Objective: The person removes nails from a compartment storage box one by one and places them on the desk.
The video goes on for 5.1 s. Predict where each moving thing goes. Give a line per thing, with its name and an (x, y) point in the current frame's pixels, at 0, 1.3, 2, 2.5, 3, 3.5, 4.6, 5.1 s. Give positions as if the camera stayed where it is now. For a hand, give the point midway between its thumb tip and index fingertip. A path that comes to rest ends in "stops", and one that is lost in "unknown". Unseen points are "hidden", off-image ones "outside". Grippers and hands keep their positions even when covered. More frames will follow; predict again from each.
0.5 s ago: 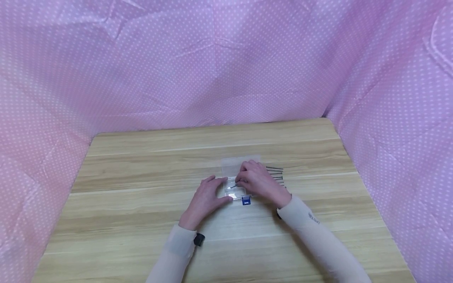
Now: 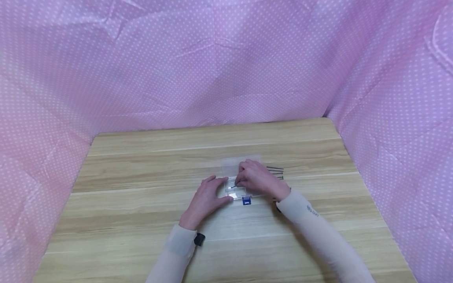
dark metal nail: (237, 185) (238, 184) (241, 179) (246, 176) (251, 173) (256, 170) (268, 163) (271, 161)
right hand: (235, 187) (235, 186) (240, 181) (245, 179) (250, 176) (255, 173) (267, 165) (270, 163)

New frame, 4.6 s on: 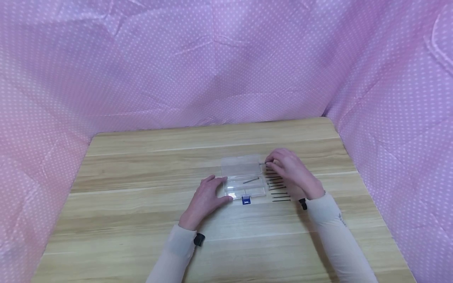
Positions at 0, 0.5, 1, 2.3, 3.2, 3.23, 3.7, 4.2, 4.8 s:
right hand: (266, 165) (269, 162) (272, 161) (272, 162) (269, 161) (269, 161) (265, 164) (257, 177) (252, 181)

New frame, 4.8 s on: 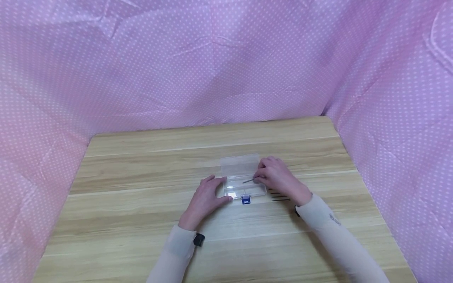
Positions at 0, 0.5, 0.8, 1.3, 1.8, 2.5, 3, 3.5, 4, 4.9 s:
dark metal nail: (251, 180) (250, 179) (251, 182) (252, 182) (251, 183) (252, 181) (255, 177) (258, 175) (263, 171) (271, 163)
right hand: (254, 182) (253, 182) (253, 184) (251, 183) (252, 183) (254, 181) (257, 179) (261, 177) (266, 173) (274, 165)

